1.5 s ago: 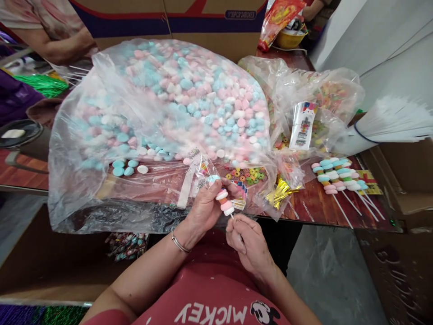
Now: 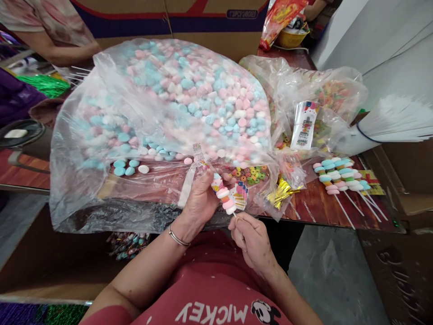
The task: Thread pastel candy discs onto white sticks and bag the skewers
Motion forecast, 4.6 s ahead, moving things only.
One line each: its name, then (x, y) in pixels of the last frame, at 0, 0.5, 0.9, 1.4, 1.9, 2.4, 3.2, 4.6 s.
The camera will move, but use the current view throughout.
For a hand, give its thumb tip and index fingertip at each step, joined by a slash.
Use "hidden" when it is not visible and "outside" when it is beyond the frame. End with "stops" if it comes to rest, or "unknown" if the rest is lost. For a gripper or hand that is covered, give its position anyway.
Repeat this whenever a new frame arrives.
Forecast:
pastel candy skewer: (225, 199) (223, 202) (222, 200) (221, 200) (223, 199) (217, 200) (218, 199) (215, 202)
clear printed candy wrapper: (208, 172) (204, 179) (206, 180) (206, 178) (208, 173) (203, 172) (202, 170) (198, 181)
left hand: (214, 166)/(220, 173) (209, 161)/(208, 171) (213, 165)/(212, 173) (200, 155)/(212, 161) (221, 166)/(216, 174) (217, 167)/(211, 174) (218, 167)/(211, 172) (200, 162)/(201, 172)
right hand: (235, 219)/(230, 230) (235, 221)/(232, 232) (234, 219)/(230, 229) (232, 218)/(232, 229) (229, 217)/(225, 222) (229, 218)/(225, 225) (230, 217)/(227, 227) (226, 222)/(222, 232)

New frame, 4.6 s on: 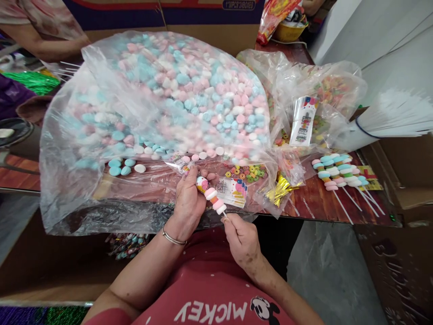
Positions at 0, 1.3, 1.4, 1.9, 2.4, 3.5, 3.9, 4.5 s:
pastel candy skewer: (214, 200) (217, 206) (218, 208) (218, 216) (213, 219) (217, 197) (213, 197) (212, 193)
clear printed candy wrapper: (197, 180) (197, 176) (197, 178) (201, 196) (198, 192) (205, 178) (194, 170) (201, 176)
left hand: (198, 160)/(199, 171) (201, 171)/(211, 168) (209, 171)/(212, 172) (201, 183)/(208, 181) (204, 174)/(207, 185) (208, 170)/(213, 180) (176, 146)/(200, 153) (219, 177)/(215, 184)
right hand: (226, 221)/(221, 231) (230, 224)/(224, 235) (228, 226)/(222, 231) (229, 235)/(224, 245) (222, 241)/(218, 250) (221, 215)/(220, 219) (223, 214)/(219, 224) (220, 207)/(219, 217)

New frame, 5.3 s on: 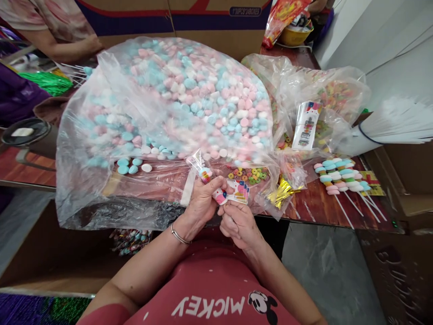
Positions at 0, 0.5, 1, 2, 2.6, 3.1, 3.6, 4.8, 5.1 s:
pastel candy skewer: (217, 193) (214, 192) (211, 189) (210, 188) (216, 183) (210, 190) (207, 185) (205, 190) (208, 195)
clear printed candy wrapper: (207, 177) (208, 181) (204, 180) (206, 184) (212, 178) (207, 183) (203, 181) (202, 186) (206, 189)
left hand: (227, 178)/(222, 176) (217, 166)/(213, 177) (213, 166)/(210, 171) (203, 160)/(200, 167) (212, 174)/(215, 172) (213, 164)/(208, 172) (201, 161)/(203, 163) (197, 163)/(199, 172) (206, 167)/(206, 174)
right hand: (223, 205)/(221, 214) (222, 207)/(220, 216) (225, 210)/(220, 217) (229, 209)/(224, 214) (230, 205)/(225, 212) (223, 212)/(216, 210) (223, 205)/(221, 214) (222, 204)/(215, 206) (222, 197)/(216, 200)

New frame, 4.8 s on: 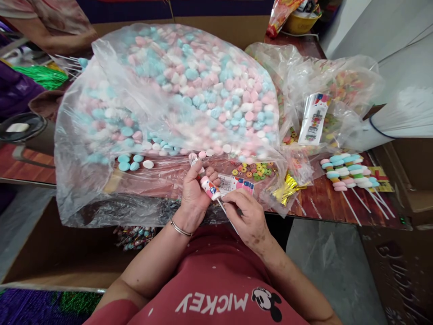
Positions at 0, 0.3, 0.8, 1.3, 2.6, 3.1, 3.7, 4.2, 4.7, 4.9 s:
pastel candy skewer: (210, 188) (213, 192) (217, 193) (217, 195) (213, 187) (219, 181) (215, 186) (217, 186) (213, 183) (213, 184)
clear printed candy wrapper: (206, 183) (210, 187) (214, 186) (215, 189) (209, 180) (214, 175) (212, 182) (213, 181) (211, 180) (210, 178)
left hand: (200, 159)/(203, 168) (210, 164)/(211, 170) (219, 167)/(215, 175) (217, 163)/(218, 171) (214, 159)/(208, 166) (220, 171)/(218, 172) (218, 160)/(210, 168) (222, 161)/(215, 170) (212, 154)/(207, 163) (218, 155)/(210, 166)
right hand: (228, 202)/(220, 204) (227, 195)/(221, 197) (231, 193)/(227, 200) (228, 198)/(216, 197) (225, 208)/(222, 215) (234, 203)/(227, 206) (233, 202)/(228, 207) (230, 197)/(225, 204) (231, 200)/(225, 202) (227, 201)/(221, 202)

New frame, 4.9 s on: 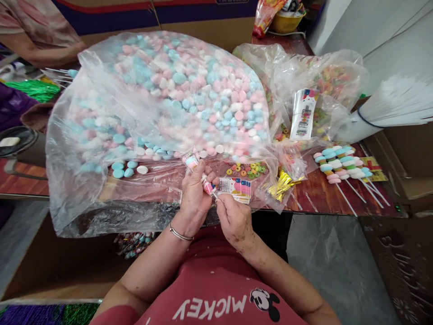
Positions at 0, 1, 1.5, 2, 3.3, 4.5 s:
left hand: (208, 155)/(202, 167) (193, 155)/(198, 161) (211, 171)/(209, 174) (209, 170)/(207, 180) (211, 170)/(211, 181) (198, 158)/(197, 169)
right hand: (221, 200)/(215, 202) (221, 195)/(216, 197) (226, 197)/(219, 204) (219, 203)/(212, 206) (222, 195)/(216, 193) (222, 207)/(217, 212)

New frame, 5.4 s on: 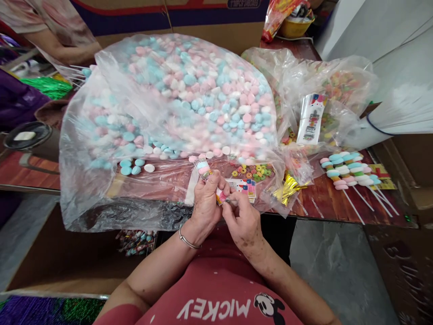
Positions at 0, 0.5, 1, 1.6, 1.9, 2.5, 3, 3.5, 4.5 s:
pastel candy skewer: (215, 188) (217, 195) (220, 195) (218, 191) (221, 187) (217, 184) (229, 184) (223, 184) (217, 215)
clear printed candy wrapper: (211, 181) (215, 189) (219, 190) (217, 187) (222, 183) (217, 180) (227, 185) (221, 185) (214, 220)
left hand: (223, 169)/(215, 181) (222, 170)/(219, 182) (222, 171)/(226, 182) (231, 218)/(225, 230) (223, 212)/(219, 225) (220, 206)/(219, 222) (232, 190)/(234, 173) (238, 196)/(229, 171) (233, 205)/(224, 217)
right hand: (229, 201)/(224, 199) (227, 205)/(221, 201) (229, 204)/(223, 202) (227, 202)/(221, 206) (224, 205)/(220, 209) (226, 207)/(221, 213) (235, 177)/(237, 181) (232, 180)/(234, 186) (231, 197)/(229, 201)

